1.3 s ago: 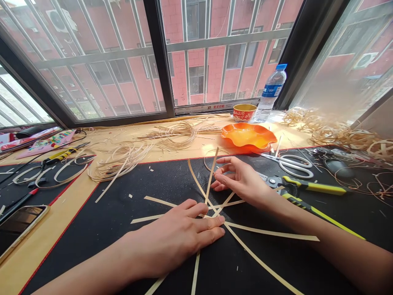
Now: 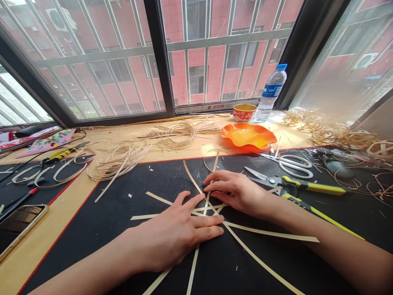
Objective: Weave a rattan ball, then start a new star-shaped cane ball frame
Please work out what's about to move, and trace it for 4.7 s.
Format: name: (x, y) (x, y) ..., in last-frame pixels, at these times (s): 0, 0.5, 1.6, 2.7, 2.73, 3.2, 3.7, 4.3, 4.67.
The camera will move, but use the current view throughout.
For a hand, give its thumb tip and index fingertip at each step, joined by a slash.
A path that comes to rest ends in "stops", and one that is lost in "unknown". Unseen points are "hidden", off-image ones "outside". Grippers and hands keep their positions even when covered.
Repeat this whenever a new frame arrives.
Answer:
star-shaped frame of flat cane strips: (208, 211) (208, 211) (212, 211) (217, 207) (217, 207) (211, 211) stops
left hand: (199, 239)/(227, 236) (198, 237)/(228, 236) (184, 191)/(198, 186) (209, 214)/(216, 187) (209, 214)/(214, 184) (215, 227)/(219, 183) (196, 206)/(216, 195) (209, 225)/(216, 210) (207, 225)/(216, 211)
right hand: (213, 193)/(205, 194) (212, 194)/(205, 197) (226, 190)/(226, 194) (231, 181)/(231, 184) (230, 181)/(231, 183) (234, 197)/(243, 197) (234, 195)/(241, 197) (232, 193)/(240, 197) (224, 174)/(218, 173)

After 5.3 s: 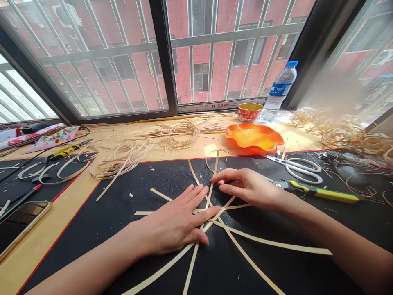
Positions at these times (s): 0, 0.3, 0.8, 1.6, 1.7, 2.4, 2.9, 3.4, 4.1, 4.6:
right hand: (219, 189)/(210, 184) (219, 187)/(209, 183) (220, 184)/(208, 181) (223, 186)/(209, 175) (224, 186)/(210, 173) (223, 184)/(213, 182) (242, 182)/(245, 177) (257, 204)/(264, 202) (266, 206)/(262, 205) (259, 208)/(252, 204)

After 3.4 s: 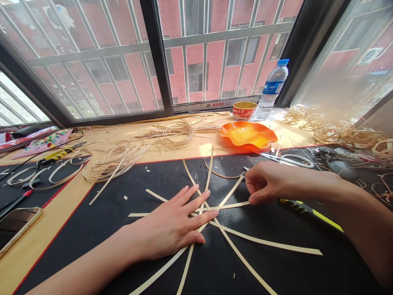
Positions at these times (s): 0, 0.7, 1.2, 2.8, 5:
right hand: (251, 202)/(258, 200) (260, 203)/(256, 203) (251, 206)/(245, 203) (256, 257)/(240, 262) unknown

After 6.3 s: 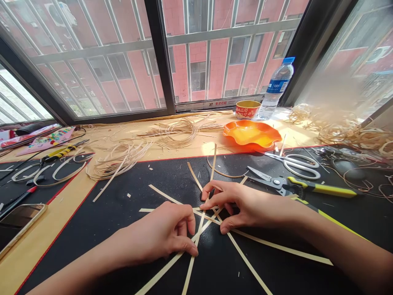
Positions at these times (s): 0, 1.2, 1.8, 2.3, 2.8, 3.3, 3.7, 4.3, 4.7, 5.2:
left hand: (201, 257)/(189, 241) (197, 264)/(185, 249) (202, 271)/(184, 250) (190, 191)/(183, 201) (184, 202)/(180, 201) (182, 201)/(171, 204) (180, 201)/(171, 203) (178, 196)/(173, 196) (183, 193)/(190, 191) (209, 242)/(218, 231)
right hand: (218, 237)/(201, 216) (217, 240)/(201, 216) (217, 241)/(201, 216) (217, 238)/(201, 215) (216, 238)/(201, 215) (217, 235)/(201, 216) (216, 235)/(202, 218) (217, 236)/(202, 218) (218, 237)/(202, 216) (221, 192)/(212, 181)

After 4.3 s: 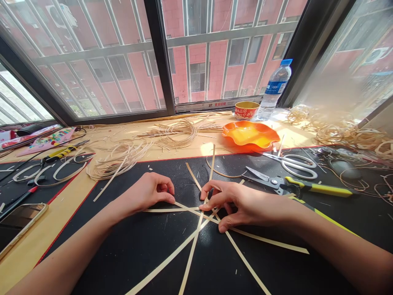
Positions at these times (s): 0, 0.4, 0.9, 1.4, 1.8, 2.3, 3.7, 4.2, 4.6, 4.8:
thin curled cane strip: (217, 173) (217, 173) (217, 173) (223, 153) (258, 110) (245, 128) stops
left hand: (178, 196)/(172, 195) (182, 192)/(188, 190) (207, 240)/(216, 230) (193, 213)/(209, 210) (191, 211)/(207, 208) (191, 211)/(205, 206) (192, 227)/(206, 216) (191, 226)/(205, 216) stops
right hand: (215, 234)/(201, 217) (216, 235)/(201, 216) (219, 191)/(211, 181) (230, 159)/(232, 165) (273, 124)/(273, 126) (259, 134)/(257, 132) (254, 147)/(253, 147) (261, 146)/(258, 148) unknown

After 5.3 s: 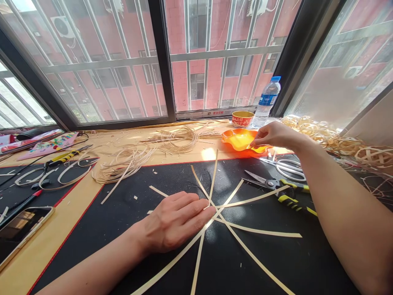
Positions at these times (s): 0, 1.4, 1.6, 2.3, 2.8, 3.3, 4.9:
left hand: (202, 221)/(214, 213) (204, 222)/(214, 213) (203, 221)/(215, 215) (203, 208)/(214, 201) (207, 222)/(207, 211) (207, 221)/(204, 205) (192, 208)/(194, 213)
right hand: (253, 143)/(256, 146) (249, 146)/(252, 143) (252, 149)/(252, 147) (250, 137)/(254, 137) (253, 137)/(256, 138) (255, 131)/(259, 132) (257, 131)/(258, 134)

